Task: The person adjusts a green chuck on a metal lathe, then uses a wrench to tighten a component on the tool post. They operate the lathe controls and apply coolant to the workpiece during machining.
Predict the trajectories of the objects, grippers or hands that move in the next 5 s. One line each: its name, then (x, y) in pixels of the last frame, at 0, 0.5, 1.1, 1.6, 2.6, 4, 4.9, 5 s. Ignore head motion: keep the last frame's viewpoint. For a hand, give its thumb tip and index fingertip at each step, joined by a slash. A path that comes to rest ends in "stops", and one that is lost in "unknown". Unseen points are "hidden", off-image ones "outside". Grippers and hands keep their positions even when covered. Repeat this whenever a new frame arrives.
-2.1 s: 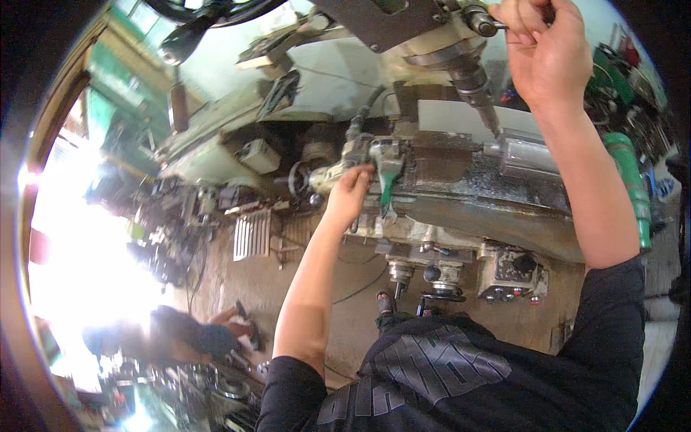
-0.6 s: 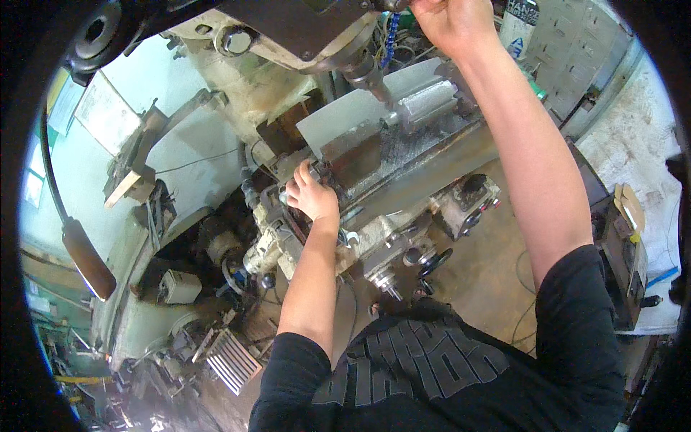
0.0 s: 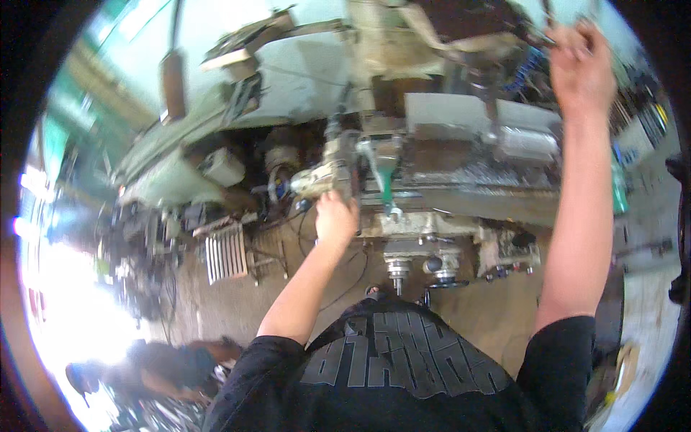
reddish pipe wrench: (354, 178) (354, 178) (354, 178) (354, 178) (354, 178) (342, 168) (368, 115) (398, 121)
left hand: (353, 203)/(335, 197) (335, 232)/(335, 226) (284, 239)/(286, 236) (290, 284)/(291, 284) (318, 301)/(319, 299) (292, 265)/(292, 263) (392, 139)/(394, 124) (396, 143)/(399, 131)
right hand: (585, 24)/(584, 39) (605, 43)/(610, 59) unknown

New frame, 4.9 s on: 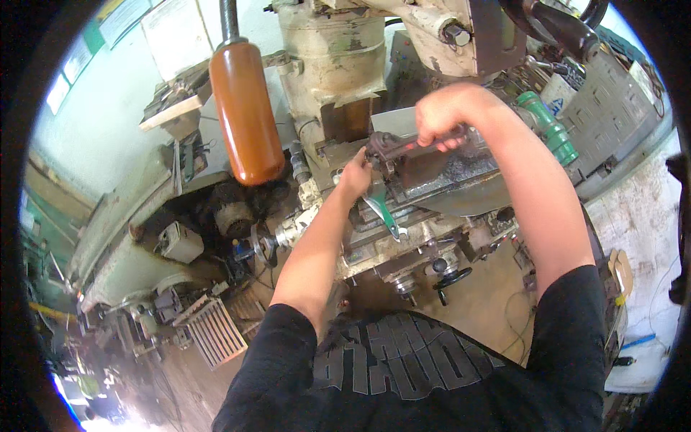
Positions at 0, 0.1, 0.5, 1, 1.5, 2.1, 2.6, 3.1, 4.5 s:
reddish pipe wrench: (399, 147) (397, 147) (392, 141) (389, 152) (405, 185) (406, 195) (401, 156) (393, 133) (397, 163)
left hand: (369, 164)/(364, 149) (372, 167)/(369, 155) (376, 171)/(372, 161) (380, 167)/(375, 151) (379, 155)/(385, 145) (384, 152)/(390, 144) (370, 158)/(373, 155) (381, 170)/(384, 175) (376, 164)/(377, 158)
right hand: (428, 146)/(434, 150) (418, 140)/(423, 141) (399, 111)/(402, 99) (415, 138)/(418, 133) (426, 228)/(432, 228) (427, 249)/(437, 252) (436, 150)/(445, 143) (402, 98)/(403, 86) (419, 173)/(428, 174)

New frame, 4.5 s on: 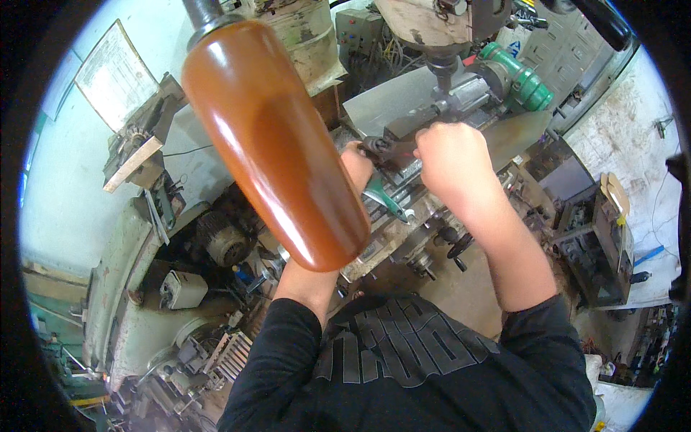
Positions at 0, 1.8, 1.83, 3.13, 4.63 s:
reddish pipe wrench: (395, 149) hidden hidden (360, 220) (360, 220)
brown gooseneck work lamp: (276, 146) (276, 146) (276, 146) (234, 180) (177, 220)
blue segmented coolant hose: hidden hidden hidden (524, 54) (432, 21)
left hand: (360, 152)/(359, 146) (294, 176)/(295, 165) (293, 179)/(294, 168) (142, 22)/outside (98, 106)/(117, 109)
right hand: (422, 154)/(431, 153) (373, 225)/(373, 215) (371, 232)/(369, 217) (415, 254)/(415, 245) (427, 49)/(427, 53)

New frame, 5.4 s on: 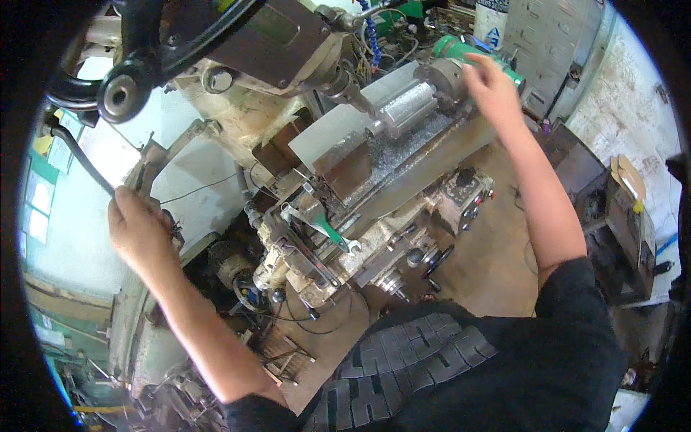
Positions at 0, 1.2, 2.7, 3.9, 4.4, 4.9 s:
brown gooseneck work lamp: (151, 221) (157, 190) (158, 180) stops
blue segmented coolant hose: (371, 35) (371, 35) (375, 49) (376, 47) (376, 48) (371, 36)
left hand: (113, 192)/(135, 202) (135, 164)/(141, 174) (147, 154)/(149, 163) stops
right hand: (465, 73)/(470, 64) (514, 165)/(512, 164) outside/(357, 4) (348, 0)/(356, 9) (346, 1)/(355, 9) (370, 8)/(374, 5)

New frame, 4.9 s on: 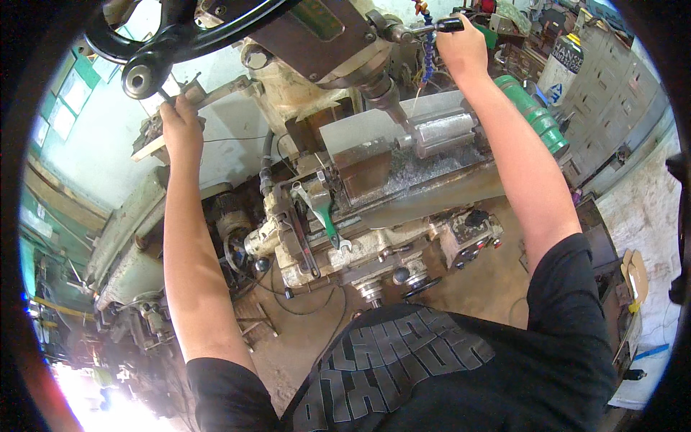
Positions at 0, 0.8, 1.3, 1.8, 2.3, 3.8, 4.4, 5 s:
blue segmented coolant hose: (429, 52) (424, 54) (422, 54) (419, 56) (421, 57) (429, 91) (430, 90) (427, 62)
left hand: (184, 96)/(185, 109) (181, 97)/(182, 110) (181, 97)/(180, 111) (149, 146)/(152, 143) (201, 275)/(200, 272) (284, 345)/(281, 351) stops
right hand: (435, 24)/(441, 23) (413, 75)/(426, 85) (410, 75)/(424, 84) (408, 76)/(421, 85) (412, 77)/(424, 82) (415, 16)/(417, 20) (418, 14)/(418, 18) (429, 83)/(429, 87)

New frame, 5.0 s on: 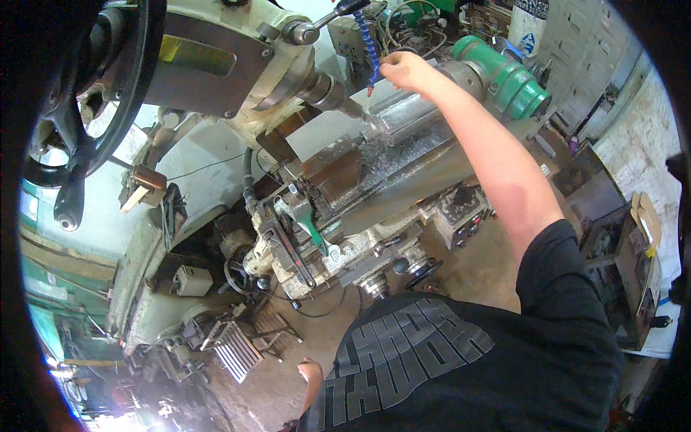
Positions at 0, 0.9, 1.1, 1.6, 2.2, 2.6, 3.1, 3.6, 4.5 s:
left hand: (305, 357)/(305, 363) (305, 357)/(304, 365) (306, 355)/(305, 363) (304, 355)/(304, 363) (303, 352)/(302, 360) (298, 335)/(294, 343) (314, 353)/(312, 360) (338, 374)/(338, 380) (356, 366)/(354, 372)
right hand: (379, 67)/(383, 70) (370, 73)/(381, 72) (368, 73)/(381, 75) (378, 68)/(395, 68) (498, 218)/(492, 228) (457, 231)/(456, 241) (471, 183)/(477, 186) (459, 184)/(463, 175) (455, 181)/(463, 175)

